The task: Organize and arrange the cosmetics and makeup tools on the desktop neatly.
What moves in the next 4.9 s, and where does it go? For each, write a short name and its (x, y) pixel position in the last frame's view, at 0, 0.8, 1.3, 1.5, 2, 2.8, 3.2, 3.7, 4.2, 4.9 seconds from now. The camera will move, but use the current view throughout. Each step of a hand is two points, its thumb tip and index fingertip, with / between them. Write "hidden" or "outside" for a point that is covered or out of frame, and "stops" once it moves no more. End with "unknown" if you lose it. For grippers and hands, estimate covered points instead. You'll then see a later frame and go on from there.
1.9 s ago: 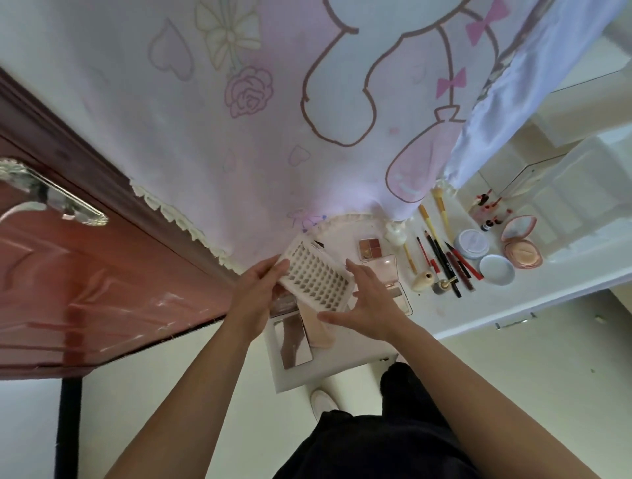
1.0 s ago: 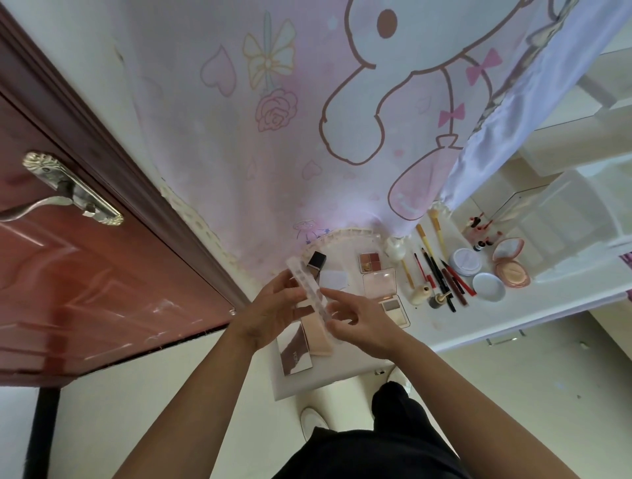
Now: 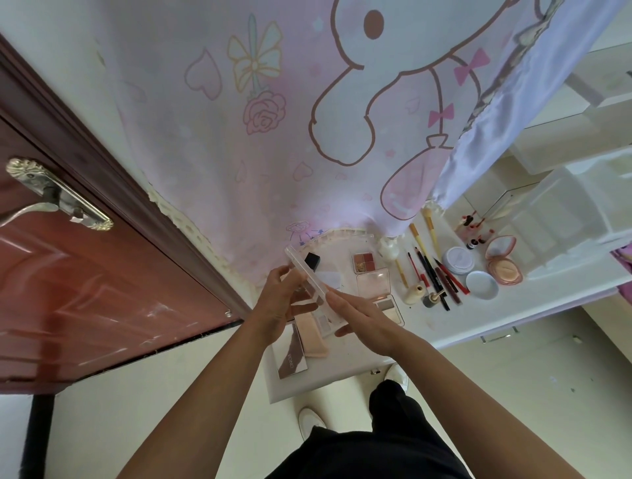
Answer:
clear false eyelash case: (314, 287) (306, 285) (308, 252) (303, 251) (322, 254) (297, 260) (301, 272) (308, 272) (297, 278) (314, 306)
left hand: (312, 275)/(302, 273) (287, 263)/(283, 259) (298, 260)/(300, 239) (304, 264)/(305, 244) (294, 271)/(293, 256) (305, 270)/(285, 239) (306, 275)/(285, 236) (317, 277)/(298, 230) (281, 268)/(297, 241) (300, 263)/(300, 256)
right hand: (327, 292)/(312, 279) (340, 272)/(325, 288) (326, 258)/(330, 233) (332, 234)/(320, 239) (367, 233)/(352, 232) (316, 271)/(314, 267) (316, 274)/(307, 264) (318, 282)/(310, 264) (340, 246)/(323, 259) (331, 236)/(326, 235)

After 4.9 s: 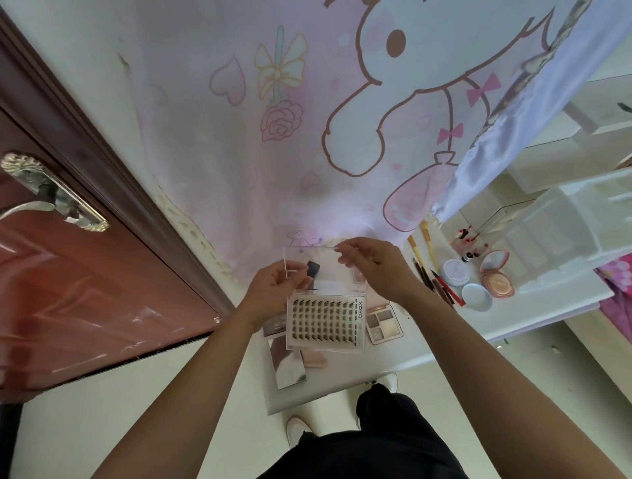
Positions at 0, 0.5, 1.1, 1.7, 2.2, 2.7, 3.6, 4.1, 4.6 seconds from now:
clear false eyelash case: (324, 318) (308, 254) (300, 254) (305, 275) (302, 277) (298, 267) stops
foundation bottle: (305, 282) (305, 282) (305, 282) (305, 282) (305, 282) (305, 282) (312, 289) (239, 290) (296, 287)
black square bottle cap: (313, 269) (313, 269) (313, 269) (313, 269) (313, 269) (313, 269) (333, 288) (418, 274) (349, 284)
left hand: (309, 273)/(307, 266) (283, 259)/(291, 243) (280, 234)/(282, 238) (271, 252)/(280, 248) (274, 259)/(278, 255) (270, 273)/(262, 258) (293, 253)/(306, 281) (228, 279)/(235, 288) (277, 266)/(294, 286)
right hand: (342, 247)/(337, 246) (340, 252)/(332, 243) (324, 238)/(324, 238) (338, 265)/(335, 263) (340, 263)/(329, 259) (325, 262)/(319, 249) (333, 265)/(325, 279) (430, 259)/(414, 267) (350, 275)/(348, 276)

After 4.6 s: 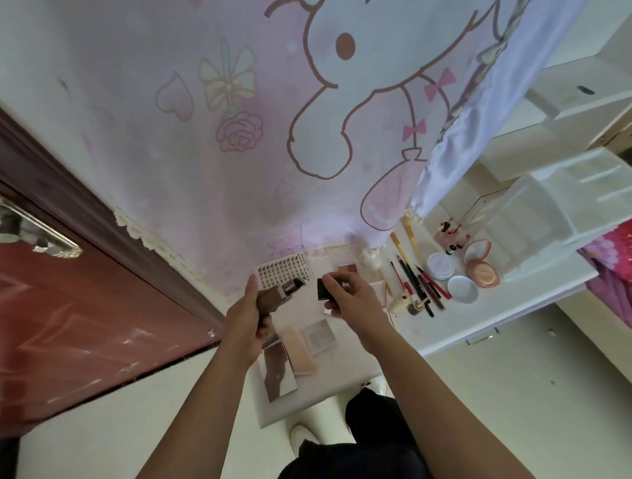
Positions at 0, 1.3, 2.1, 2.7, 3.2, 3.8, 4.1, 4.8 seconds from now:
foundation bottle: (275, 295) (297, 288) (303, 286) stops
black square bottle cap: (325, 288) (321, 260) (321, 265) stops
peach cosmetic tube: (299, 354) (299, 354) (299, 354) (297, 347) (299, 336) (308, 319) (305, 322) (322, 328)
small peach tube cap: hidden hidden hidden hidden (272, 320) (283, 308) (284, 306) (256, 319)
left hand: (255, 276)/(274, 294) (305, 291)/(300, 279) (264, 327)/(258, 314) (267, 377)/(262, 363) (268, 316)/(275, 319) (279, 289)/(286, 314) (279, 289)/(286, 311) (257, 313)/(259, 321)
right hand: (326, 279)/(325, 280) (331, 263)/(317, 252) (325, 316)/(320, 309) (305, 359)/(315, 346) (313, 343)/(311, 343) (320, 304)/(312, 320) (320, 307)/(320, 326) (328, 340)/(327, 328)

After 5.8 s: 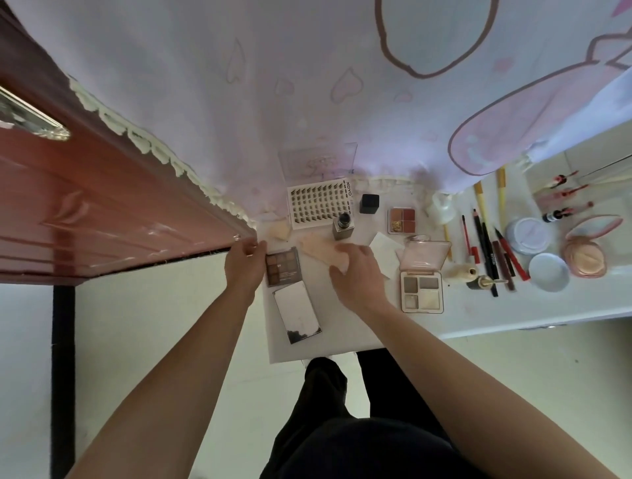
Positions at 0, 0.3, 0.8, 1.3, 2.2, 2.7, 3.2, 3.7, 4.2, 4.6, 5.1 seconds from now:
mirrored rectangular powder compact: (297, 312) (294, 307) (303, 301) (298, 286) (308, 295) (312, 277) (317, 276) (324, 292) (326, 284) (327, 282) (300, 310)
left hand: (263, 241)/(257, 240) (253, 278)/(257, 279) (278, 296)/(285, 287) (295, 302)/(309, 289) (291, 283)/(313, 266) (304, 282)/(312, 251) (318, 297)/(323, 262) (324, 316)/(328, 288) (301, 297)/(329, 275) (291, 282)/(308, 278) (269, 315)/(276, 305)
right hand: (335, 269)/(336, 248) (283, 338)/(306, 305) (309, 324)/(305, 310) (308, 316)/(295, 300) (322, 310)/(307, 284) (328, 307)/(308, 277) (321, 309)/(303, 277) (329, 327)/(324, 318) (356, 285)/(351, 299) (373, 272)/(357, 266) (331, 316)/(323, 310)

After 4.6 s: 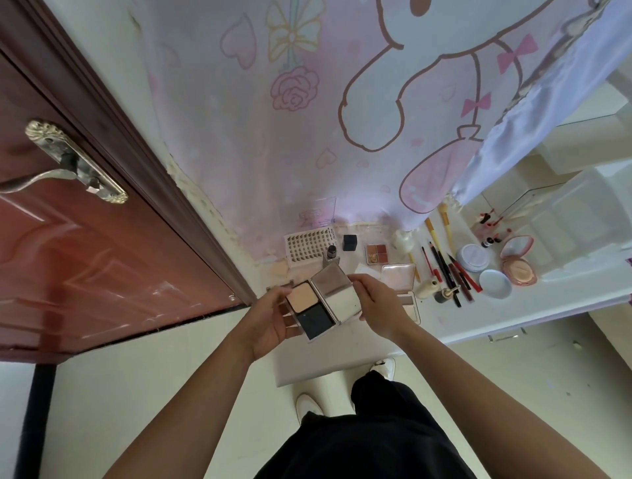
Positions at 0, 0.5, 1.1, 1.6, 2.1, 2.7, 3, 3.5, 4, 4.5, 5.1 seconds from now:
mirrored rectangular powder compact: (323, 301) (300, 340) (303, 344) (304, 342) (297, 341) (301, 345) stops
brown nine-shade eyeshadow palette: (283, 297) (283, 297) (283, 297) (283, 297) (283, 297) (286, 294) (291, 288) (347, 287) (378, 273) (392, 261) (398, 260)
small frosted clear palette: (341, 307) (341, 307) (341, 307) (341, 307) (339, 306) (359, 315) (363, 313) (369, 317) stops
left hand: (296, 293)/(308, 292) (275, 340)/(280, 332) (273, 343)/(271, 331) (274, 343)/(273, 321) (275, 345)/(259, 323) (305, 295)/(273, 298) (314, 292)/(283, 295) (368, 302)/(344, 275) (387, 296)/(361, 262) (409, 285)/(381, 242) (376, 248)/(384, 262)
right hand: (357, 281)/(345, 280) (328, 333)/(321, 331) (329, 338)/(332, 338) (334, 343)/(331, 334) (347, 331)/(336, 314) (372, 343)/(355, 323) (367, 334)/(355, 322) (362, 275)/(350, 265) (396, 272)/(383, 270) (394, 267)/(391, 265) (409, 241)/(397, 248)

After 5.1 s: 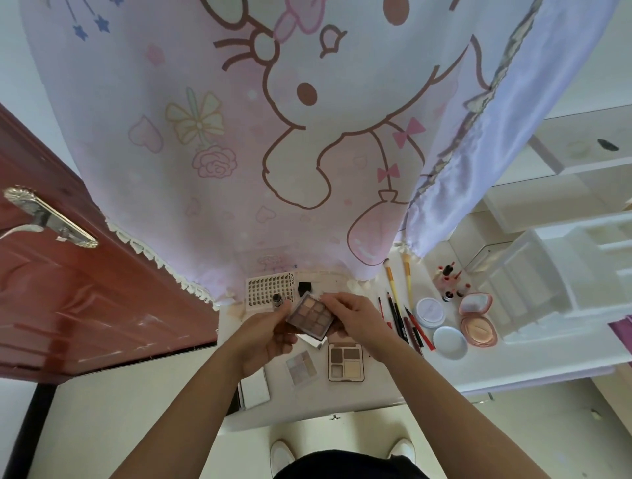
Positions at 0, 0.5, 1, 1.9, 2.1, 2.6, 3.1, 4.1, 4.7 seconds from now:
brown nine-shade eyeshadow palette: (312, 317) (307, 318) (300, 331) (245, 318) (225, 327) (233, 342) (241, 335) (247, 333) (247, 333)
small frosted clear palette: (301, 367) (301, 367) (301, 367) (301, 367) (301, 367) (294, 367) (300, 369) (317, 312) (319, 315)
left hand: (292, 304)/(304, 317) (299, 301)/(315, 319) (302, 311)/(313, 324) (231, 306)/(247, 309) (215, 320)/(225, 320) (224, 336)/(229, 334) (230, 331)/(222, 332) (312, 305)/(326, 304) (318, 305)/(324, 306)
right hand: (327, 298)/(318, 304) (300, 334)/(305, 301) (297, 354)/(297, 322) (309, 304)/(305, 302) (300, 342)/(298, 333) (303, 380)/(297, 345) (304, 386)/(305, 352) (316, 338)/(318, 289) (320, 338)/(315, 298)

